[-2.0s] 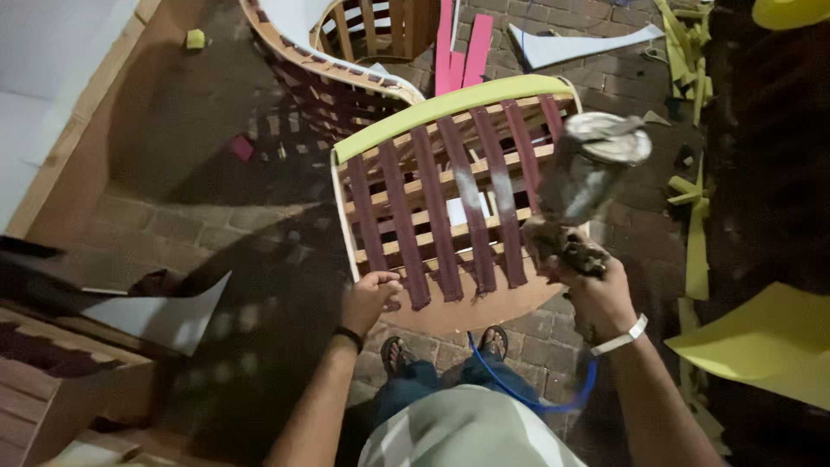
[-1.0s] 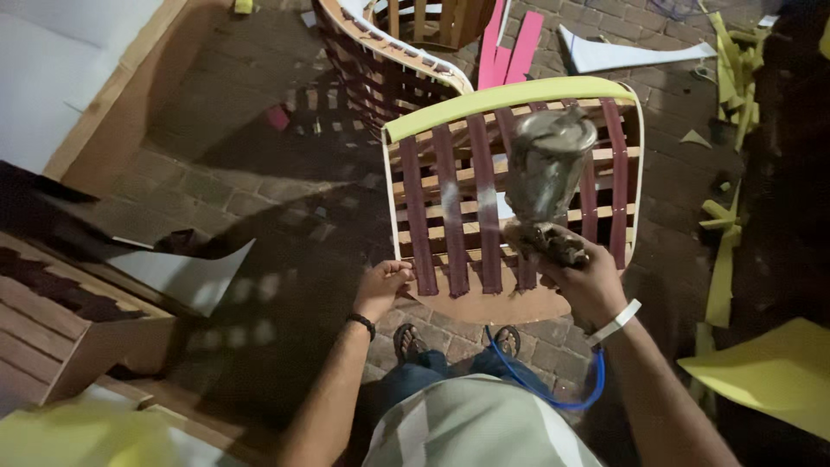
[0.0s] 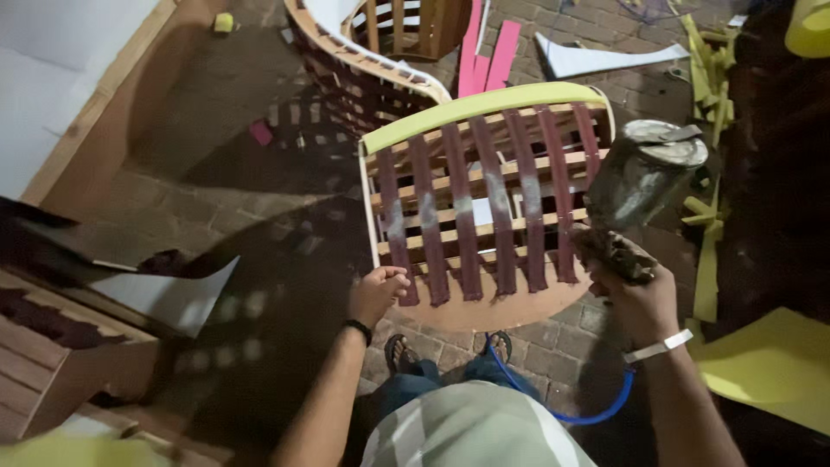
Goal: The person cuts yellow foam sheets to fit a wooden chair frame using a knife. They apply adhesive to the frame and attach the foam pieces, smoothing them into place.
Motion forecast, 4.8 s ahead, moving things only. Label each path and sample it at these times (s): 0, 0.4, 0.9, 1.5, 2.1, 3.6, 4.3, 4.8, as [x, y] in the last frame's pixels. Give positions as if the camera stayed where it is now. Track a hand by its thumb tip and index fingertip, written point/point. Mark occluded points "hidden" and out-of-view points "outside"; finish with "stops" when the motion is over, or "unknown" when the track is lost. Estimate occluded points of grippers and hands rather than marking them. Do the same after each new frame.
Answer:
metal adhesive spray gun: [635, 198] [676, 206] [667, 203] [687, 180] [671, 123] [566, 123] [540, 118] [505, 129]
left hand: [402, 275]/[405, 273] [421, 271]/[424, 268] [424, 273]/[424, 269] [413, 277]/[415, 275] [392, 289]/[396, 285] [377, 295]/[382, 291] [372, 296]/[377, 293] [370, 293]/[374, 290]
right hand: [591, 261]/[599, 234] [616, 266]/[626, 242] [613, 269]/[626, 242] [624, 242]/[634, 215] [631, 192]/[632, 187] [550, 199]/[554, 184] [524, 198]/[532, 184] [507, 203]/[514, 191]

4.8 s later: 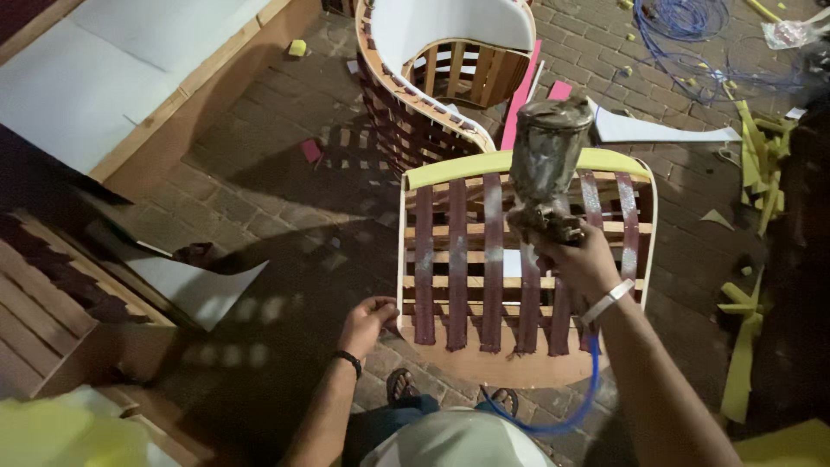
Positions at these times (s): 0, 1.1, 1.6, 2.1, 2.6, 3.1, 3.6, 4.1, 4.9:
metal adhesive spray gun: [545, 169] [547, 166] [669, 265] [800, 398] outside outside outside outside hidden
yellow foam sheet: [788, 459] [788, 459] [788, 459] [788, 459] [788, 459] [788, 459] outside outside outside
left hand: [391, 305]/[395, 303] [393, 301]/[395, 301] [423, 298]/[426, 296] [477, 308]/[481, 306] [584, 361]/[586, 363] outside/[705, 463] [795, 451]/[791, 464] [679, 328]/[672, 315] outside
right hand: [538, 237]/[545, 226] [528, 240]/[532, 233] [606, 321]/[617, 296] [686, 412]/[686, 410] outside outside outside outside outside/[461, 455]

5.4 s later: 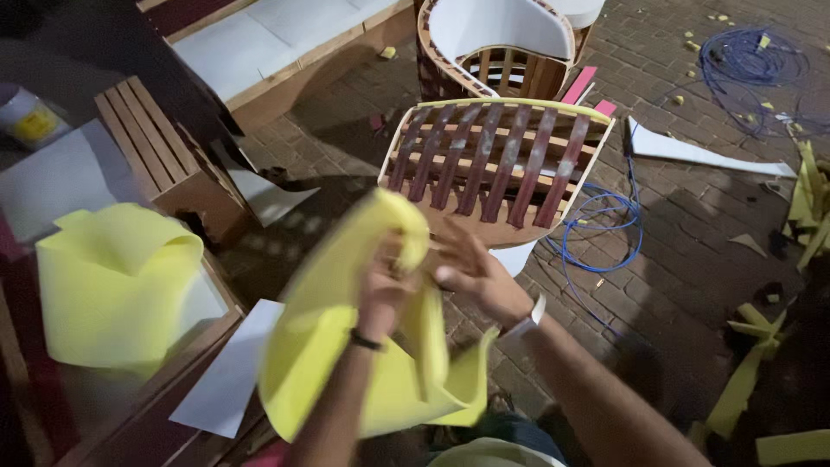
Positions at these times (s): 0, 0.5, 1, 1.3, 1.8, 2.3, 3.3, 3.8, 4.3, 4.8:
yellow foam sheet: [357, 331] [533, 237] [637, 230] [501, 242] [472, 197] [486, 209] [487, 212] [498, 216] [497, 217] [499, 177]
left hand: [411, 260]/[398, 228] [439, 342]/[421, 314] [444, 293]/[438, 290] [381, 179]/[364, 184] [398, 136]/[380, 136] [411, 155]/[391, 158] [412, 156]/[396, 157] [418, 161]/[403, 158] [480, 190]/[467, 165] [527, 207]/[526, 179]
right hand: [446, 270]/[454, 234] [619, 158]/[612, 159] [784, 105]/[775, 107] [663, 204]/[666, 219] [603, 194]/[616, 192] [614, 199]/[625, 191] [565, 191]/[584, 174] [504, 180]/[515, 163] [533, 191]/[550, 174] [549, 218]/[564, 210]

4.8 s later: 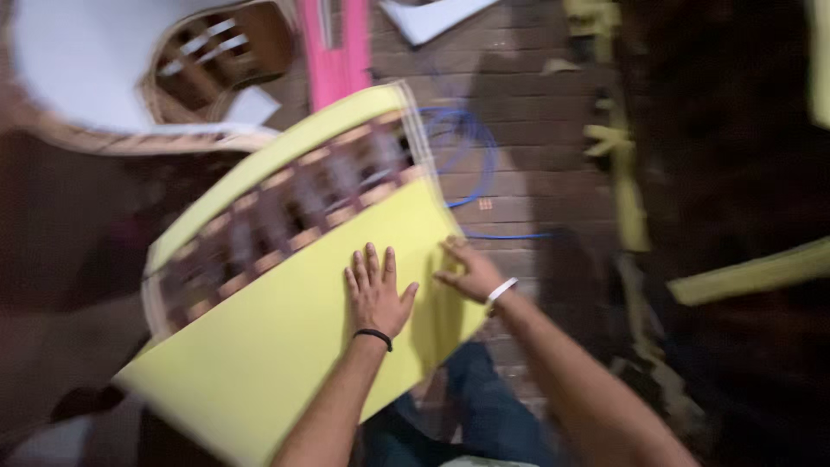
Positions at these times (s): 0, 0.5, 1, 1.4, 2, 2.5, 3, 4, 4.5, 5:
yellow foam sheet: [311, 337] [311, 337] [311, 337] [311, 337] [311, 337] [311, 337] [311, 337] [361, 299] [366, 308] [384, 299]
long flat knife blade: hidden hidden outside outside [695, 301] [502, 342] [367, 371] [303, 333] [305, 345] [371, 391]
left hand: [411, 287]/[383, 250] [487, 306]/[481, 286] [662, 339]/[641, 327] [724, 373]/[706, 357] [568, 367]/[555, 353] [412, 408]/[404, 404] [335, 403]/[325, 393] [284, 311]/[275, 307] [281, 303]/[270, 300] [241, 337]/[231, 332]
right hand: [442, 275]/[448, 243] [607, 315]/[615, 306] outside outside [653, 342]/[653, 327] [507, 393]/[504, 360] [403, 410]/[388, 363] [349, 380]/[344, 343] [349, 379]/[337, 347] [420, 439]/[404, 403]

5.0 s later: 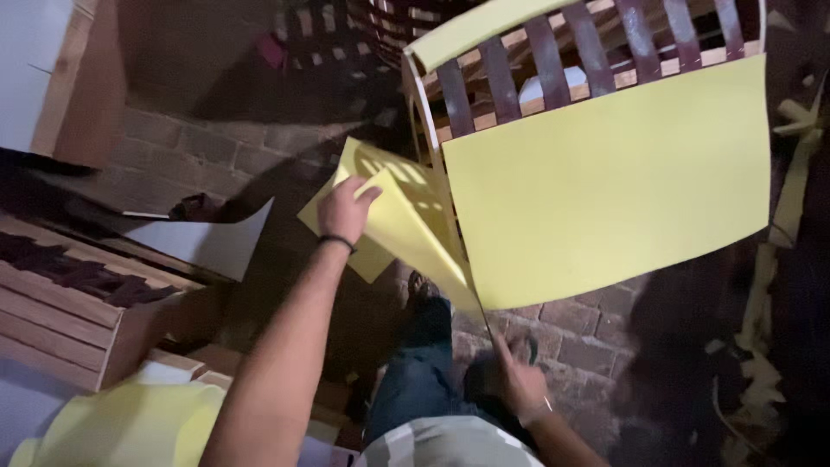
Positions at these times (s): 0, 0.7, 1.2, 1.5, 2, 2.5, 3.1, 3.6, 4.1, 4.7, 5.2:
yellow foam sheet: [603, 182] [603, 182] [603, 182] [603, 182] [568, 159] [586, 173] [597, 173] [577, 177] [577, 177] [577, 177] [570, 225]
long flat knife blade: [477, 296] [493, 271] [531, 244] [516, 164] [494, 147] [480, 156] [545, 145] [601, 136] [670, 138] [763, 148] [709, 192]
large yellow foam offcut: [389, 223] [301, 332] [297, 385] [293, 356] stops
left hand: [379, 190]/[366, 184] [196, 438]/[167, 434] outside [420, 223]/[401, 216] [457, 197]/[440, 181] [430, 197]/[415, 198] [428, 208]/[414, 206] [436, 200]/[416, 189] [502, 185]/[451, 163] [570, 176]/[567, 137] [582, 176]/[567, 134]
right hand: [501, 364]/[497, 325] [515, 333]/[517, 314] [603, 265]/[599, 258] [592, 173]/[589, 169] [559, 152]/[559, 149] [541, 143]/[532, 144] [618, 132]/[603, 136] [685, 125]/[673, 125] [744, 138]/[734, 134] [713, 207]/[714, 199] [669, 266]/[675, 269]

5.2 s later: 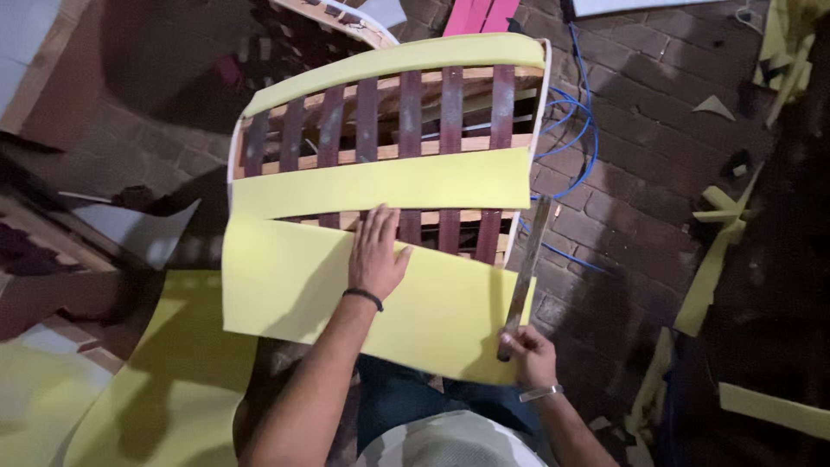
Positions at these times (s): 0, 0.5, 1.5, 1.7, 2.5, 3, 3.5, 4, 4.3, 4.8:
long flat knife blade: [525, 276] [527, 251] [530, 217] [513, 201] [490, 211] [575, 183] [595, 212] [575, 193] [530, 177] [516, 242]
thin yellow foam sliver: hidden hidden hidden hidden hidden [480, 216] [558, 227] [587, 241] stops
left hand: [407, 249]/[392, 210] [330, 265]/[324, 248] [399, 231]/[385, 191] [390, 221]/[391, 186] [409, 207]/[408, 193] [435, 217]/[434, 193] [442, 213]/[448, 191] [512, 185]/[517, 157] stops
right hand: [504, 337]/[508, 341] [506, 316]/[508, 321] [577, 227]/[574, 220] [562, 207]/[554, 204] [553, 209]/[539, 202] [580, 248]/[589, 229] [581, 253]/[583, 238] [530, 252]/[537, 247] [508, 231]/[524, 206] [505, 310]/[517, 283]

